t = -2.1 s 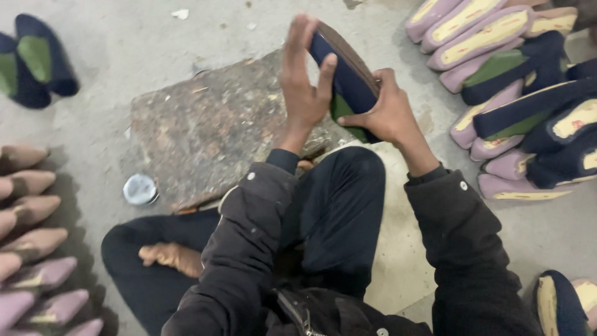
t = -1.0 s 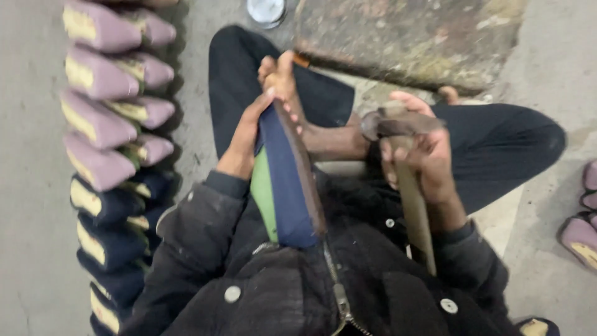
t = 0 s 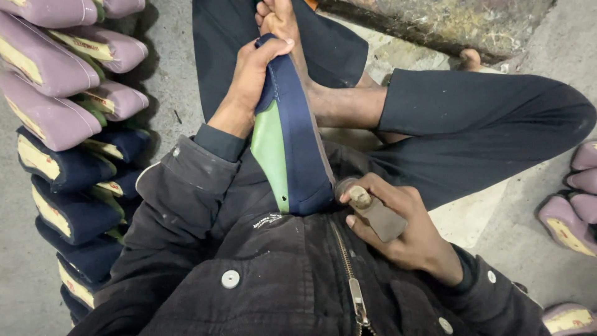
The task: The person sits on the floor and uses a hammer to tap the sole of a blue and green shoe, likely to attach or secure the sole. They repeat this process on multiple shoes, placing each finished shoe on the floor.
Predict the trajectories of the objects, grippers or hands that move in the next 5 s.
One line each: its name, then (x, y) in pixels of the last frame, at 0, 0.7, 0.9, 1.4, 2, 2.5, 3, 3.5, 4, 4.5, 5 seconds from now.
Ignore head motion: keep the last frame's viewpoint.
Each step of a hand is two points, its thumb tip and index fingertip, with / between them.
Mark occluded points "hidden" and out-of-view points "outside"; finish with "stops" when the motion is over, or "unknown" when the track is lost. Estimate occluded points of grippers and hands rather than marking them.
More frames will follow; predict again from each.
navy shoe with brown sole on green last: (293, 135) (295, 134) (291, 128) (288, 125) (283, 121) (248, 52) outside (295, 98) (296, 94) (292, 84) (281, 77)
hammer with wooden handle: (378, 215) (374, 181) (372, 167) (349, 125) (334, 73) (327, 2) outside (384, 183) (398, 171) (378, 137) (362, 105)
left hand: (290, 44)/(278, 58) (294, 43)/(275, 59) (290, 42)/(277, 53) (287, 36)/(269, 51) (255, 16)/(284, 42) outside outside (310, 123)/(292, 88) (309, 149)/(318, 94) (301, 128)/(309, 81) (295, 129)/(307, 85)
right hand: (345, 216)/(344, 205) (344, 191)/(334, 173) (343, 174)/(329, 153) (314, 118)/(307, 109) (292, 47)/(280, 31) outside outside (343, 182)/(335, 150) (369, 177)/(361, 139) (352, 133)/(340, 109) (330, 90)/(318, 74)

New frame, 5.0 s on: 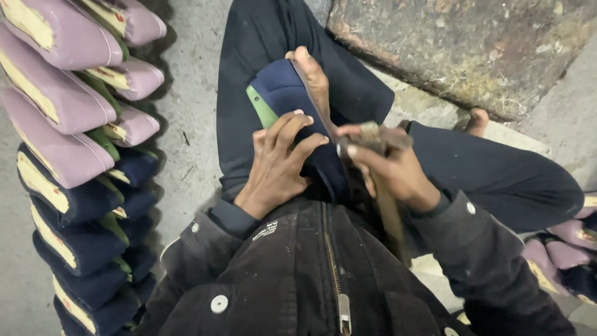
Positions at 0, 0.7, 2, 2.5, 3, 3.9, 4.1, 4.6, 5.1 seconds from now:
navy shoe with brown sole on green last: (298, 121) (292, 114) (297, 118) (231, 48) (319, 81) (334, 148) (341, 152) (336, 109) outside
hammer with wooden handle: (379, 173) (375, 146) (356, 118) (331, 77) (436, 101) (454, 139) (446, 131) (422, 64) (414, 78)
left hand: (306, 168)/(324, 136) (300, 162)/(318, 127) (269, 75)/(262, 62) (255, 35)/outside (369, 118)/(351, 32) (369, 173)/(356, 125) (377, 184)/(363, 140) (377, 153)/(389, 97) outside
right hand: (350, 153)/(339, 134) (333, 121)/(322, 104) (317, 81)/(311, 70) (312, 23)/outside (389, 110)/(399, 46) (382, 148)/(413, 117) (390, 162)/(414, 131) (403, 71)/(422, 41) (372, 98)/(422, 33)

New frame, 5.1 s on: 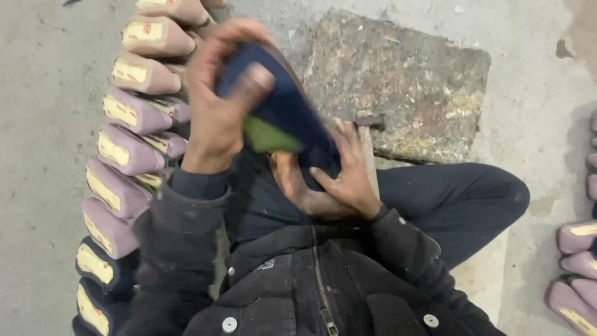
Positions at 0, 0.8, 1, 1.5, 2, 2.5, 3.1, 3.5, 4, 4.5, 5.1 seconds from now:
navy shoe with brown sole on green last: (278, 110) outside outside outside outside stops
left hand: (270, 75)/(264, 43) outside outside outside outside (361, 113)/(362, 90) (370, 182)/(373, 163) (365, 177)/(368, 160) (343, 156)/(351, 150) (378, 162)/(378, 163) (589, 176)/(596, 175)
right hand: (324, 162)/(344, 120) outside outside outside outside (364, 119)/(368, 94) (379, 176)/(382, 163) (381, 176)/(380, 160) (394, 165)/(384, 159) (380, 165)/(379, 163) (585, 182)/(589, 178)

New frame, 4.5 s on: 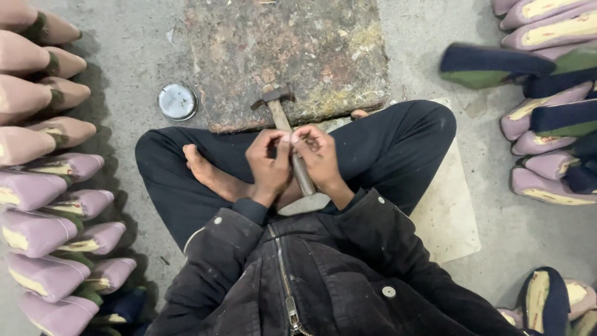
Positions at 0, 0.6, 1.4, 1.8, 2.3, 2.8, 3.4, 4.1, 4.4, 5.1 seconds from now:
hammer with wooden handle: (285, 129) (285, 129) (285, 129) (285, 129) (294, 144) (304, 161) (311, 224) (283, 197) (273, 185) (214, 129)
navy shoe with brown sole on green last: (493, 65) (493, 65) (492, 69) (501, 32) (282, 133) (241, 228) (244, 228) (240, 225) (247, 226) (116, 167)
left hand: (289, 134)/(290, 134) (493, 63)/(499, 59) (479, 67)/(477, 69) (503, 9)/outside (248, 80)/(254, 33) (184, 171)/(201, 163) (209, 166)/(211, 160) (188, 162)/(200, 156) (197, 163)/(209, 158) (134, 126)/(32, 66)
right hand: (296, 135)/(295, 133) (492, 70)/(495, 65) (519, 53)/(513, 78) (500, 36)/(504, 23) (298, 101)/(274, 100) (282, 183)/(291, 109) (279, 240)/(261, 231) (239, 206)/(232, 200) (207, 177)/(206, 174) (102, 110)/(94, 101)

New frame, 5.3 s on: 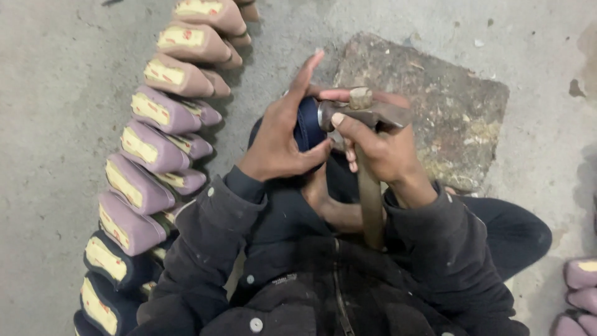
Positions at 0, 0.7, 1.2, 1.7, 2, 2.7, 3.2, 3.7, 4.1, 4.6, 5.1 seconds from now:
hammer with wooden handle: (367, 154) (390, 272) (369, 257) (364, 244) (353, 227) (355, 218) (358, 215) (357, 215) (344, 196) (369, 216) (365, 205)
navy shoe with brown sole on green last: (309, 126) (321, 223) (311, 219) (303, 212) (302, 208) (309, 215) (314, 221) (313, 215) (309, 215) (308, 213) (309, 210)
left hand: (337, 138)/(315, 62) (339, 237)/(326, 213) (325, 237)/(324, 225) (316, 239)/(331, 234) (322, 227)/(330, 222) (304, 218)/(302, 196) (304, 166)/(308, 173) (310, 164)/(308, 172) (303, 163)/(289, 169) (307, 162)/(305, 167) (302, 160)/(298, 167)
right hand: (335, 117)/(324, 101) (380, 276)/(365, 255) (354, 252)/(345, 240) (327, 208)/(320, 201) (315, 186)/(312, 186) (321, 183)/(319, 180) (333, 203)/(325, 182) (337, 202)/(329, 183) (323, 192)/(316, 181) (327, 192)/(323, 179) (328, 184)/(318, 172)

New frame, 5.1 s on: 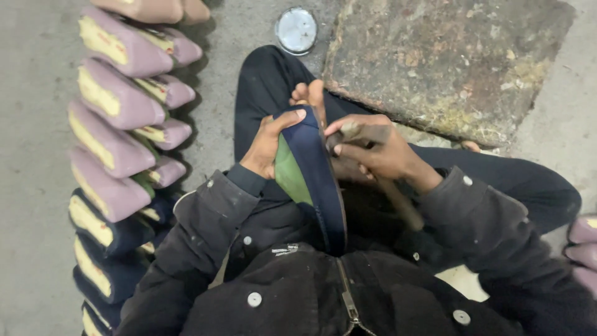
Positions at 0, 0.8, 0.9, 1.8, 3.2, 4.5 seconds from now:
hammer with wooden handle: (375, 166) (395, 134) (416, 153) (361, 155) (396, 103) (380, 137)
navy shoe with brown sole on green last: (312, 175) (312, 147) (335, 160) (284, 162) (318, 143) outside
left hand: (304, 116)/(300, 124) (337, 140)/(329, 106) (366, 172)/(355, 134) (303, 160)/(306, 120) (339, 144)/(350, 109) outside
right hand: (335, 147)/(324, 133) (357, 141)/(355, 105) (378, 163)/(369, 130) (337, 147)/(345, 118) (370, 104)/(376, 90) outside

